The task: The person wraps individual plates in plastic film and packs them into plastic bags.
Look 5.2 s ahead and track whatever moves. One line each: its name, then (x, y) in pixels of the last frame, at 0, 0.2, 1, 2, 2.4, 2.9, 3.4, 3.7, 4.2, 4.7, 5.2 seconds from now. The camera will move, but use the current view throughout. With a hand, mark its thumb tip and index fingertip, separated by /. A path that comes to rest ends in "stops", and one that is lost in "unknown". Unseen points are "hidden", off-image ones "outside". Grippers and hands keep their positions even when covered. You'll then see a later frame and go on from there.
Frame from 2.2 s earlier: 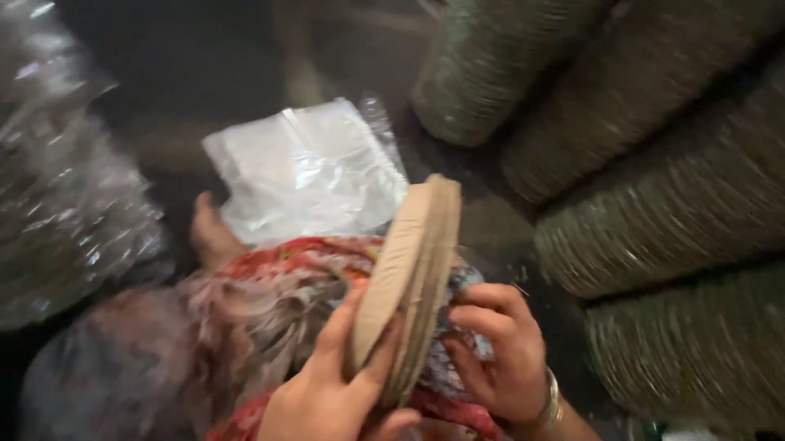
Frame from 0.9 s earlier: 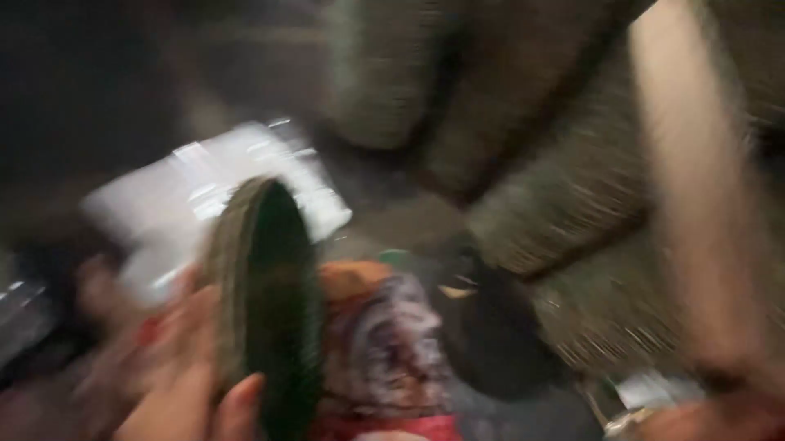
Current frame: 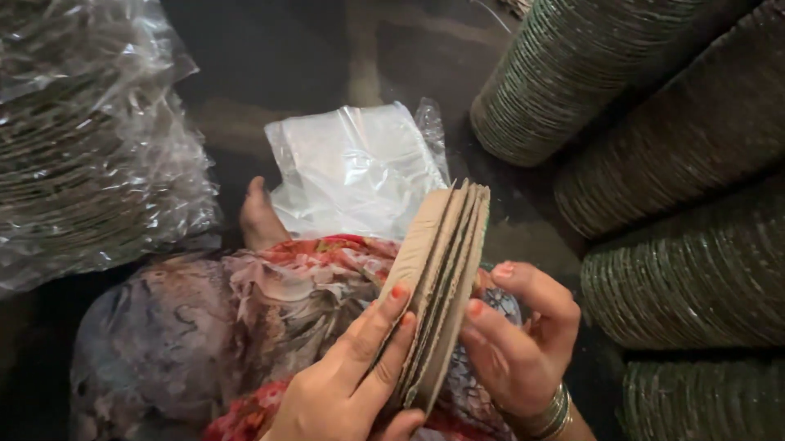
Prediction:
stack of green leaf-print paper plates: (439, 298) (444, 305) (445, 309) (163, 313) stops
clear plastic bag: hidden hidden hidden hidden hidden (362, 179) (354, 178) (351, 172) (370, 167) (344, 167) (373, 187)
left hand: (416, 410)/(408, 318) (420, 414)/(409, 324) (407, 400)/(415, 342) (53, 339)/outside (348, 159)/(352, 149) (349, 188)/(340, 179) (368, 183)/(368, 169) (363, 189)/(349, 189) (334, 153)/(331, 151) (348, 162)/(338, 165) (335, 147)/(332, 143)
right hand: (452, 306)/(479, 290) (463, 315)/(477, 307) (469, 304)/(475, 309) (472, 247)/(478, 225) (369, 233)/(374, 225) (381, 214)/(397, 191) (394, 188)/(392, 186) (377, 190)/(380, 165) (366, 243)/(372, 237) (353, 192)/(362, 185) (347, 235)/(343, 212)

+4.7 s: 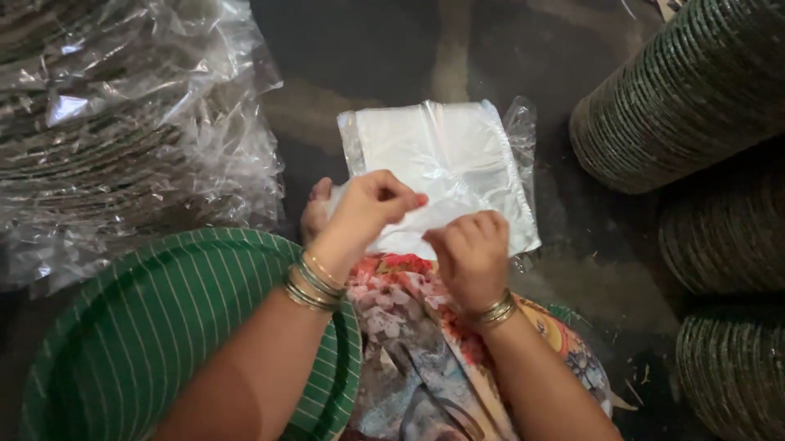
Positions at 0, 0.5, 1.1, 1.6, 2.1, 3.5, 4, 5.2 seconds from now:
clear plastic bag: (417, 208) (446, 224) (446, 229) (430, 228) (422, 235) (404, 246) (404, 238) (351, 231)
left hand: (423, 204)/(411, 204) (411, 184)/(408, 178) (464, 243)/(460, 213) (462, 240)/(455, 243) (459, 241)/(460, 240) (456, 247)/(445, 248) (447, 252)/(430, 248) (199, 215)/(222, 217)
right hand: (424, 241)/(436, 236) (408, 274)/(407, 247) (473, 236)/(479, 232) (489, 231)/(482, 247) (490, 228)/(480, 239) (469, 238)/(489, 208) (459, 242)/(467, 214) (463, 246)/(439, 197)

